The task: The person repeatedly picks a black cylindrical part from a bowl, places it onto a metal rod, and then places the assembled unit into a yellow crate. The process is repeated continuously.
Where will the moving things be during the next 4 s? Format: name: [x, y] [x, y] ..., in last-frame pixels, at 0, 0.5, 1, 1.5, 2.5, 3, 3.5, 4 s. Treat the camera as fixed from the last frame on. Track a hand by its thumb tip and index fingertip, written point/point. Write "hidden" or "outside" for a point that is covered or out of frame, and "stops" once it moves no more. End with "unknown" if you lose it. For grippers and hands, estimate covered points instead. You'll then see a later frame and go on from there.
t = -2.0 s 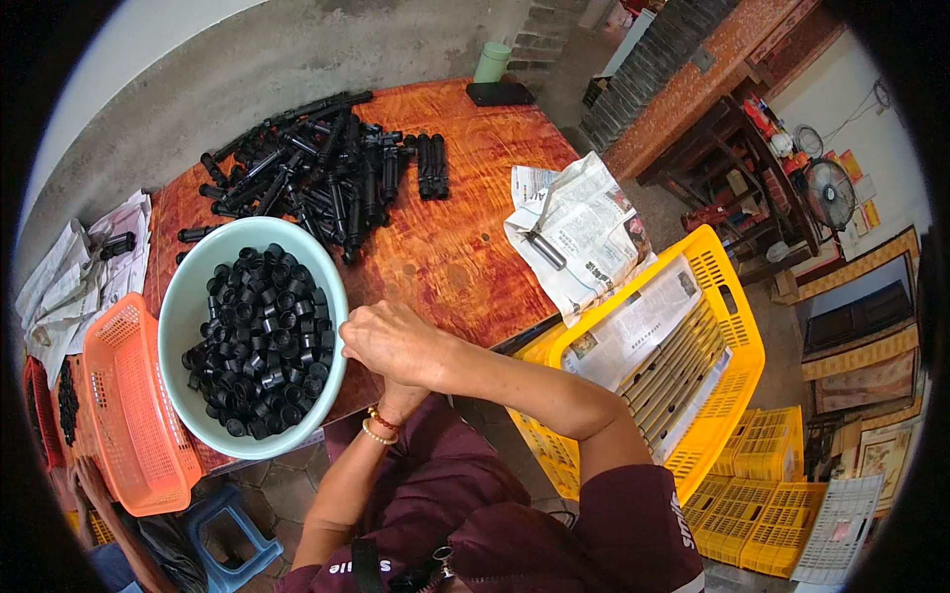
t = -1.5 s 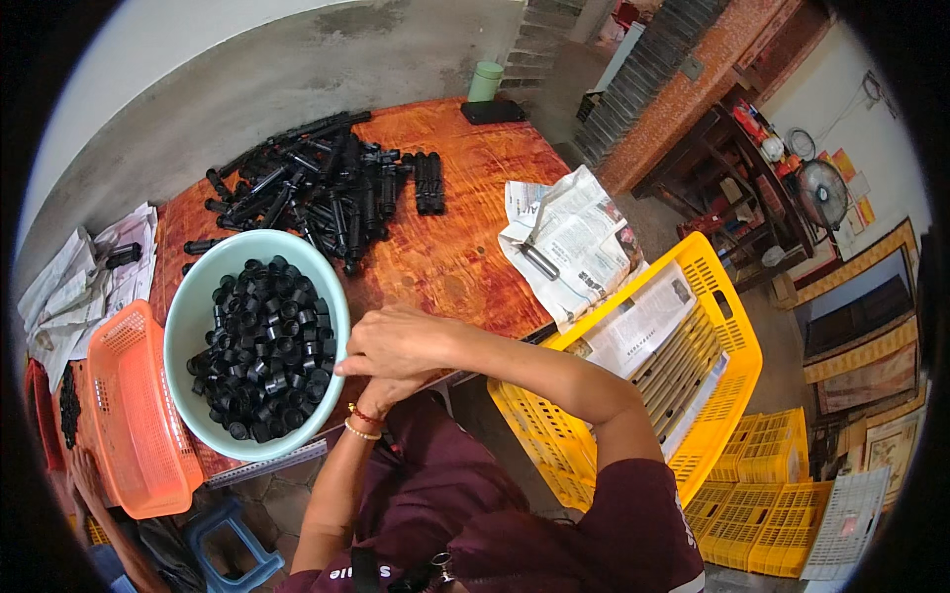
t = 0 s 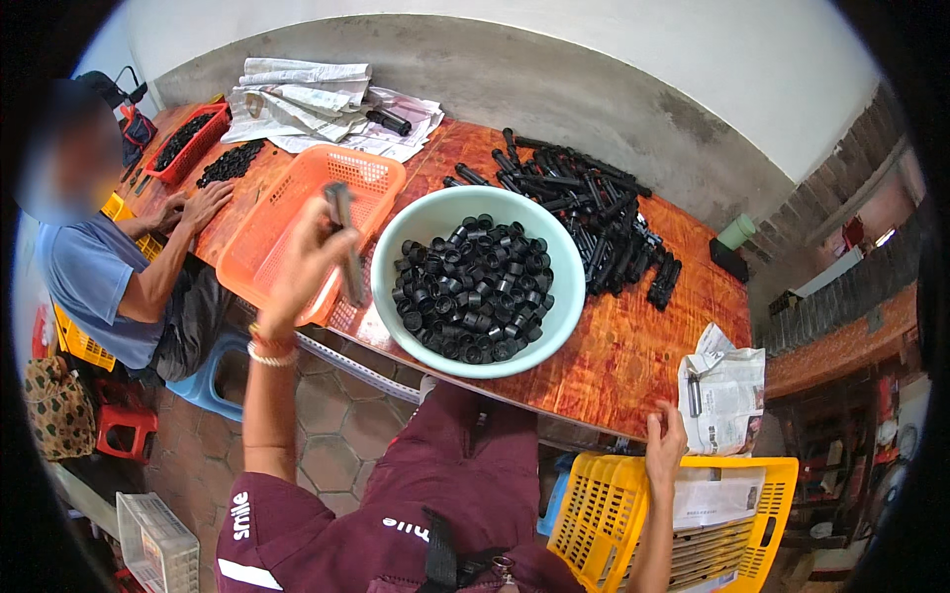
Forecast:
shiny metal tube: [346, 245] [312, 239] [322, 244] [335, 251] stops
shiny metal tube: hidden hidden hidden hidden [708, 561] [542, 413] [534, 430] [533, 430]
long black plastic insert: [669, 285] [669, 285] [669, 285] [669, 285] [669, 285] [669, 285] [667, 284] [685, 314]
left hand: [355, 232]/[350, 215] [322, 226]/[320, 217] [325, 216]/[323, 211] [316, 212]/[312, 191] [509, 390]/[516, 383] [566, 407]/[579, 397] [565, 431]/[547, 439] [562, 432]/[549, 434]
right hand: [655, 417]/[659, 405] [638, 422]/[648, 411] [672, 426]/[673, 418] [681, 589]/[675, 589] [732, 550]/[735, 549] [581, 418]/[574, 417] [662, 297]/[674, 302] [696, 331]/[696, 334]

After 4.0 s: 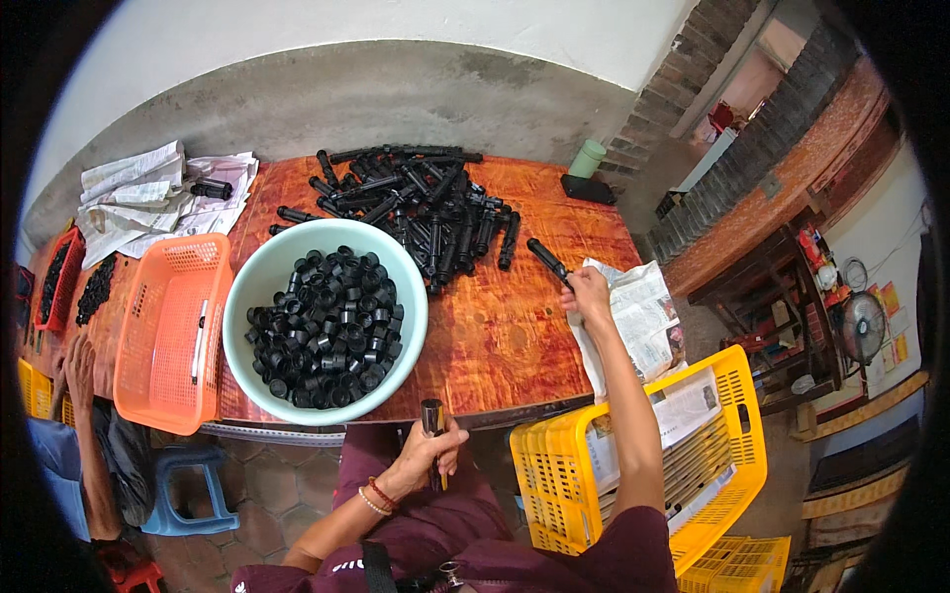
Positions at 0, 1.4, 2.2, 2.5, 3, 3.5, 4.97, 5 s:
shiny metal tube: [435, 443] [456, 398] [455, 382] [460, 389] [455, 396] [452, 394] [373, 359] [407, 368]
long black plastic insert: [551, 264] [530, 450] [507, 472] [504, 468] [504, 455] [506, 445] [473, 417] [492, 432]
left hand: [464, 434]/[453, 440] [431, 348]/[465, 383] [408, 339]/[452, 358] [415, 349]/[462, 365] [459, 358]/[461, 384] [439, 365]/[458, 379] [385, 321]/[380, 357] [405, 328]/[399, 364]
right hand: [569, 275]/[571, 278] [536, 423]/[517, 430] [495, 443]/[481, 449] [497, 437]/[478, 447] [493, 447]/[495, 454] [490, 445]/[503, 428] [564, 478]/[570, 368] [545, 478]/[548, 366]

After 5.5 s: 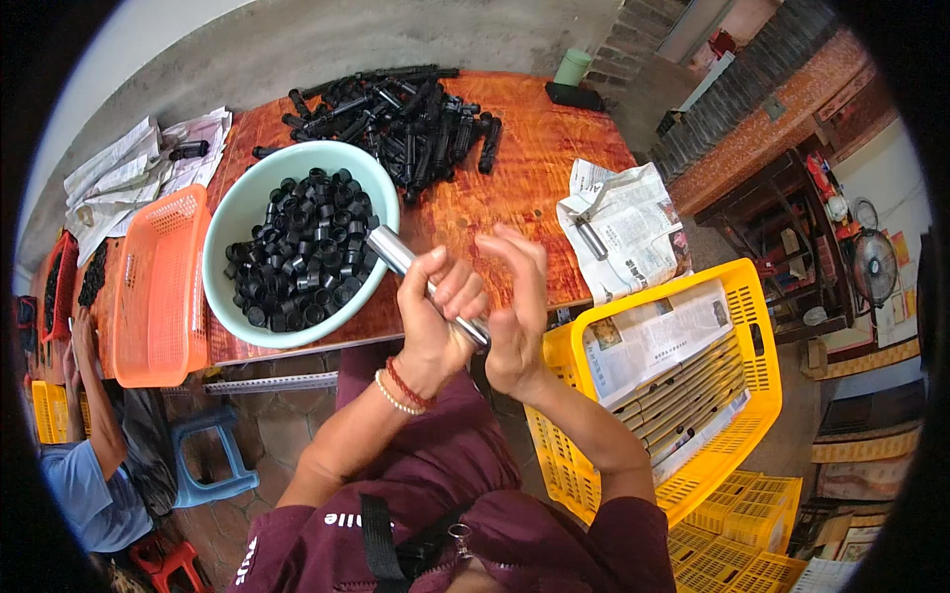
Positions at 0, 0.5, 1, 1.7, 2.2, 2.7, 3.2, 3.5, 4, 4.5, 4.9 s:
shiny metal tube: [427, 286] [414, 287] [416, 295] [404, 289] [440, 290] [434, 284] [454, 274] [461, 275] [456, 265] stops
long black plastic insert: [484, 345] [474, 336] [477, 343] [463, 337] hidden hidden hidden hidden hidden hidden hidden
left hand: [438, 244]/[429, 282] [417, 248]/[409, 282] [421, 258]/[414, 293] [410, 253]/[400, 286] [445, 246]/[433, 283] [458, 259]/[449, 281] [473, 270]/[462, 263] stops
right hand: [495, 307]/[491, 239] [465, 352]/[488, 343] [467, 355]/[485, 345] [458, 347]/[475, 334] [462, 357]/[496, 244] [558, 268]/[558, 244] [408, 173]/[409, 163] [345, 260]/[326, 245] [397, 212]/[382, 197] [455, 269]/[458, 244] [455, 265]/[446, 233]

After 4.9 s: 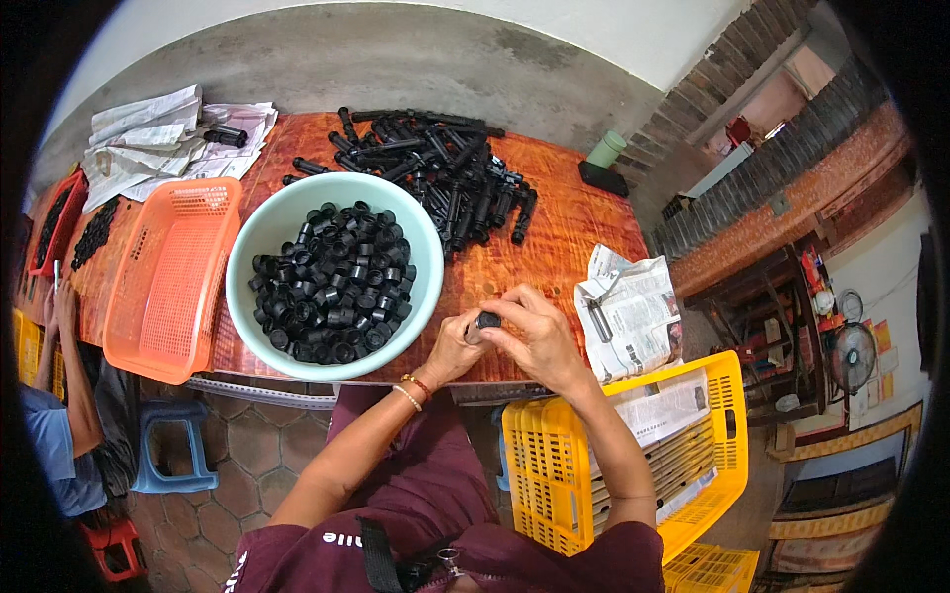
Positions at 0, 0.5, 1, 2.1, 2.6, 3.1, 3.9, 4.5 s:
shiny metal tube: [475, 331] [477, 333] [478, 335] hidden hidden [503, 342] [387, 343] [196, 286]
small black plastic cap: [488, 320] [491, 322] [488, 324] hidden hidden [520, 321] hidden hidden
left hand: [495, 335]/[488, 321] [499, 334]/[487, 327] [500, 339]/[496, 319] [500, 374]/[509, 347] [517, 366]/[515, 339] [495, 369]/[497, 345] [401, 377]/[389, 341] [195, 289]/[191, 293]
right hand: [492, 333]/[490, 303] [484, 335]/[506, 319] [496, 335]/[487, 307] [431, 330]/[458, 332] [443, 332]/[471, 331] [560, 268]/[538, 264] [524, 344]/[531, 339] [519, 339]/[528, 337]

